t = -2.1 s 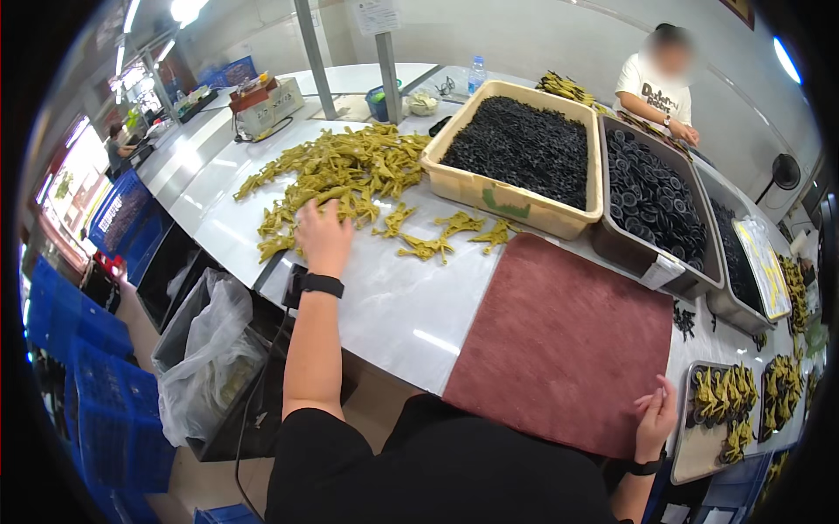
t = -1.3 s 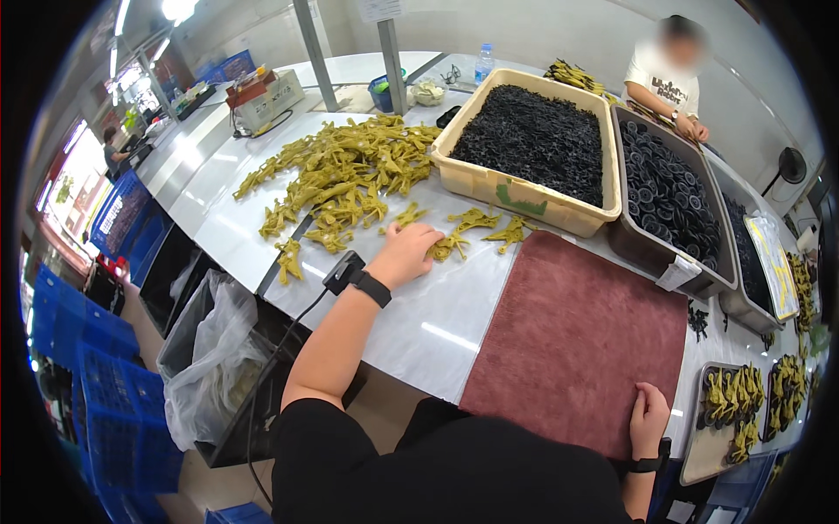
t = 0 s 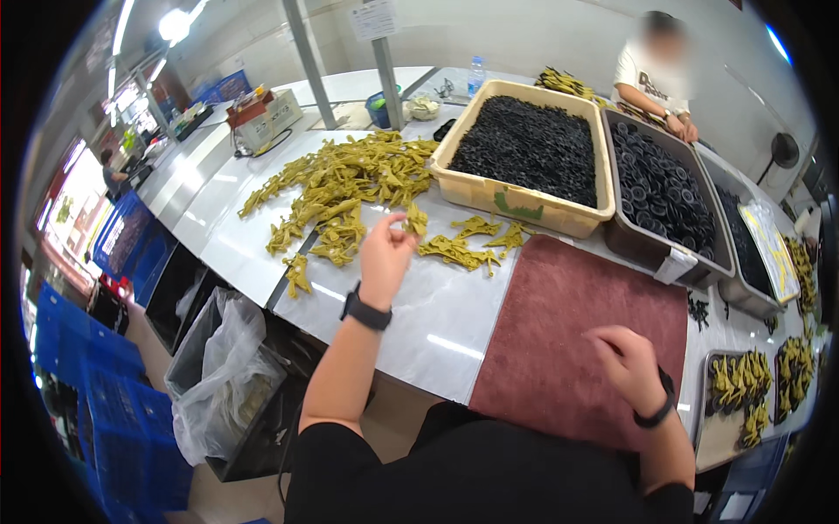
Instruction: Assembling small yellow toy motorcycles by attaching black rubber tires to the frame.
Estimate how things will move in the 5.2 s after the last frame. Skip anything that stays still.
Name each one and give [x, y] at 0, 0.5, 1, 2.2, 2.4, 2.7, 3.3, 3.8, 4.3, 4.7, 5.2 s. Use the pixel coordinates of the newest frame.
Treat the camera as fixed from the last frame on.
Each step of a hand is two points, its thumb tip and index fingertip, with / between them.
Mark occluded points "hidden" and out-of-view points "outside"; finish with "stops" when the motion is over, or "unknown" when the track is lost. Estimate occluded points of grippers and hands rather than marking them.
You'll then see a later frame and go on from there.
yellow motorcycle frame half: [414, 220] [495, 285] [522, 287] [547, 259] stops
yellow motorcycle frame half: hidden hidden hidden hidden [338, 241] [380, 279] [510, 327] [575, 318] [604, 286] [613, 289] [613, 289]
yellow motorcycle frame half: [298, 274] [298, 274] [298, 274] [298, 274] [298, 274] [298, 274] [298, 274] [298, 274] [298, 274] [299, 273] [477, 304]
yellow motorcycle mating shell: [412, 220] [486, 280] [517, 285] [459, 251] [459, 251] [459, 251] [459, 251] [459, 251] hidden hidden hidden
left hand: [414, 239]/[405, 223] [493, 318]/[486, 272] [532, 314]/[518, 267] [364, 238]/[357, 236] [351, 258]/[349, 255] [376, 290]/[374, 275] [525, 355]/[522, 292] [571, 323]/[583, 293] [491, 271]/[497, 247] [338, 245]/[315, 233] [478, 317]/[478, 315]
right hand: [598, 344]/[592, 336] [501, 306]/[497, 307] [525, 302]/[518, 308] [578, 268]/[577, 257] [573, 270]/[569, 260] [527, 292]/[522, 286] [516, 333]/[512, 339] [579, 322]/[575, 327] [626, 294]/[625, 300] [629, 295]/[631, 280] [553, 315]/[537, 309]

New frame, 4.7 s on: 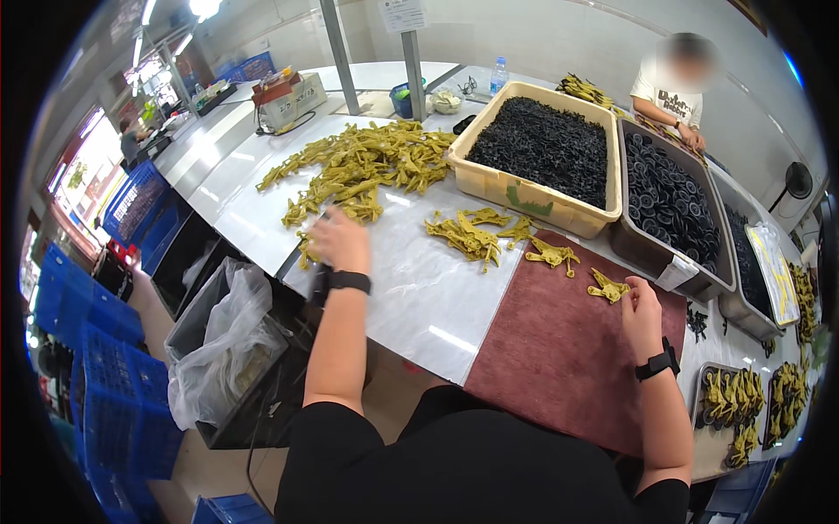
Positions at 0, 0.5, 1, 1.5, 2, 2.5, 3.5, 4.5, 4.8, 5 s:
yellow motorcycle frame half: [308, 249] [479, 285] [592, 336] [594, 340] [669, 306] [662, 313] stops
yellow motorcycle frame half: hidden hidden hidden hidden hidden hidden [524, 306] [544, 299] stops
yellow motorcycle mating shell: hidden [466, 286] [570, 330] [572, 334] [489, 246] [467, 261] hidden hidden hidden hidden
yellow motorcycle mating shell: hidden hidden hidden hidden hidden hidden [493, 298] [450, 256] [455, 267] [447, 269]
left hand: [349, 226]/[327, 213] [477, 300]/[478, 299] [571, 346]/[591, 301] [587, 368]/[590, 309] [507, 266]/[501, 229] [438, 246]/[433, 211] [487, 283]/[494, 274] [464, 253]/[447, 238] [460, 273]/[446, 236] [388, 224]/[380, 214]
right hand: [626, 296]/[629, 281] [551, 304]/[535, 298] [589, 337]/[581, 336] [587, 348]/[577, 349] [677, 320]/[670, 323] [675, 318]/[691, 301] [530, 334]/[520, 328] [556, 314]/[552, 321] [551, 326]/[563, 321] [562, 322]/[580, 309]

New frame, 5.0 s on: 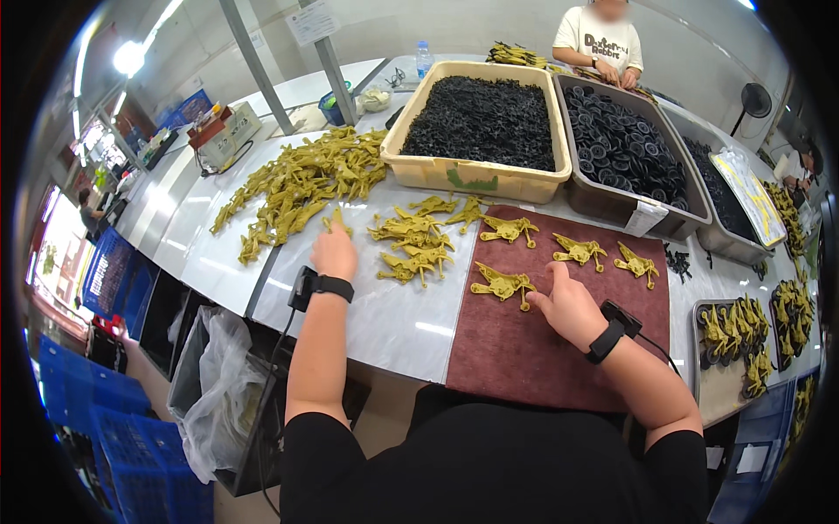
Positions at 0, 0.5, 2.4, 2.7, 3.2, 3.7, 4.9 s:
yellow motorcycle frame half: [336, 224] [435, 242] [562, 301] [570, 300] stops
yellow motorcycle frame half: hidden hidden [345, 207] [478, 283] [546, 339] [627, 306] hidden
left hand: [342, 235]/[333, 228] [423, 267]/[410, 239] [353, 221]/[340, 209] [443, 305]/[457, 263] [554, 366]/[558, 311] [423, 244]/[413, 216] [342, 176]/[340, 179]
right hand: [535, 296]/[552, 278] [476, 301]/[476, 292] [572, 313]/[574, 299] [522, 302]/[511, 305] [544, 347]/[534, 358] [646, 315]/[641, 323] [606, 310]/[608, 302]

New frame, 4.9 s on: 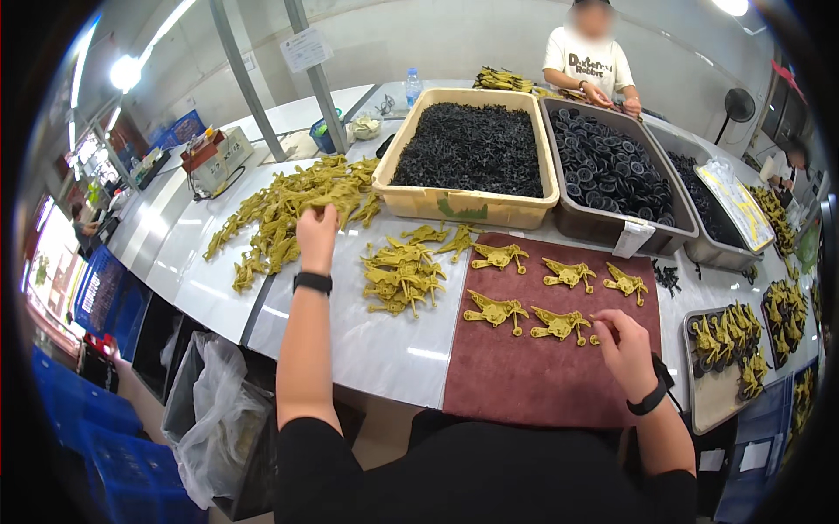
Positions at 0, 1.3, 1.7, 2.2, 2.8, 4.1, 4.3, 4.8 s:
yellow motorcycle frame half: [319, 207] [482, 363] [484, 366] stops
yellow motorcycle frame half: hidden hidden hidden [335, 207] [483, 366] [553, 375] stops
yellow motorcycle mating shell: hidden hidden hidden hidden [471, 368] [389, 306] [389, 323] [389, 323]
left hand: [334, 206]/[332, 210] [389, 320]/[377, 293] [398, 318]/[390, 279] [337, 217]/[334, 211] [465, 380]/[470, 356] [390, 298]/[379, 265] [388, 268]/[376, 236] [359, 229]/[350, 206]
right hand: [596, 330]/[598, 322] [497, 382]/[494, 390] [498, 398]/[513, 362] [523, 387]/[528, 354] [507, 373]/[502, 376] [575, 385]/[587, 368] [579, 383]/[594, 360] [581, 382]/[590, 365]

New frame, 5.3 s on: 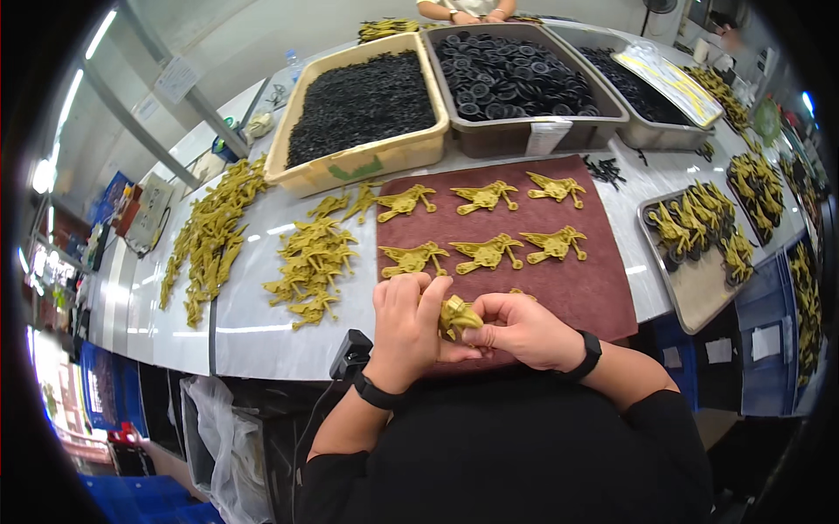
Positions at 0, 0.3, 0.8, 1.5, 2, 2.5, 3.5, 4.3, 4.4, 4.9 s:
yellow motorcycle frame half: [459, 316] [487, 322] [482, 329] [557, 258] [575, 300] stops
left hand: [483, 350]/[446, 280] [510, 343]/[480, 284] [497, 350]/[478, 295] [342, 291]/[305, 252] [325, 282]/[313, 252] [510, 308]/[523, 286] [563, 248]/[564, 223] [563, 239]/[555, 203] [563, 239]/[553, 205] [568, 237]/[555, 211]
right hand: [467, 330]/[459, 332] [492, 325]/[483, 329] [491, 331]/[480, 340] [584, 275]/[574, 287] [614, 284]/[617, 278] [572, 256]/[555, 235] [620, 167]/[604, 158] [571, 178]/[566, 172] [569, 182]/[564, 176] [568, 184]/[564, 180]

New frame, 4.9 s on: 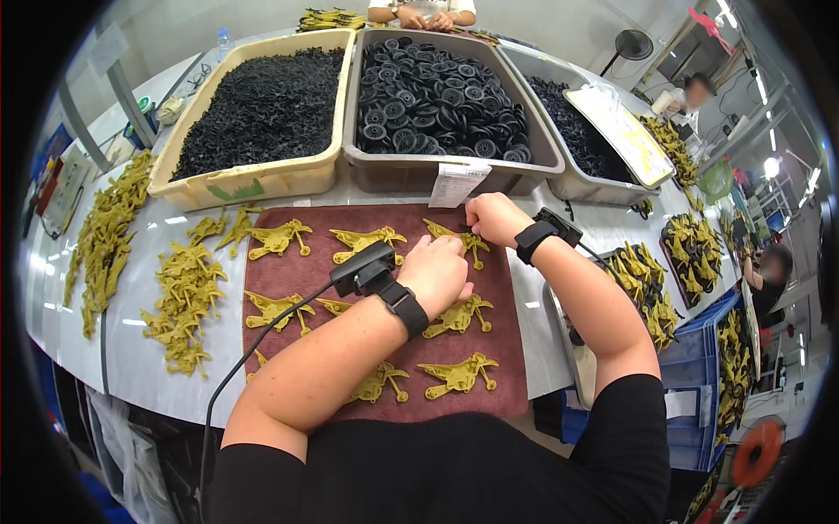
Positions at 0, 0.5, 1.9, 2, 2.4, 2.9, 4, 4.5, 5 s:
small black plastic handlebar: hidden [506, 223] [381, 225] [380, 226] [382, 225] [382, 225] hidden hidden hidden
left hand: [463, 293]/[454, 261] [465, 290]/[451, 263] [402, 293]/[382, 262] [403, 291]/[381, 265] [400, 284]/[381, 262] [334, 285]/[321, 255] [322, 283]/[305, 243] [325, 281]/[307, 241] [326, 274]/[308, 241]
right hand: [476, 229]/[473, 224] [518, 235]/[517, 227] [395, 221]/[389, 220] [393, 221]/[387, 220] [415, 213]/[408, 209] [509, 220]/[507, 212] [309, 211]/[304, 206] [317, 202]/[309, 201] [308, 206]/[309, 209]

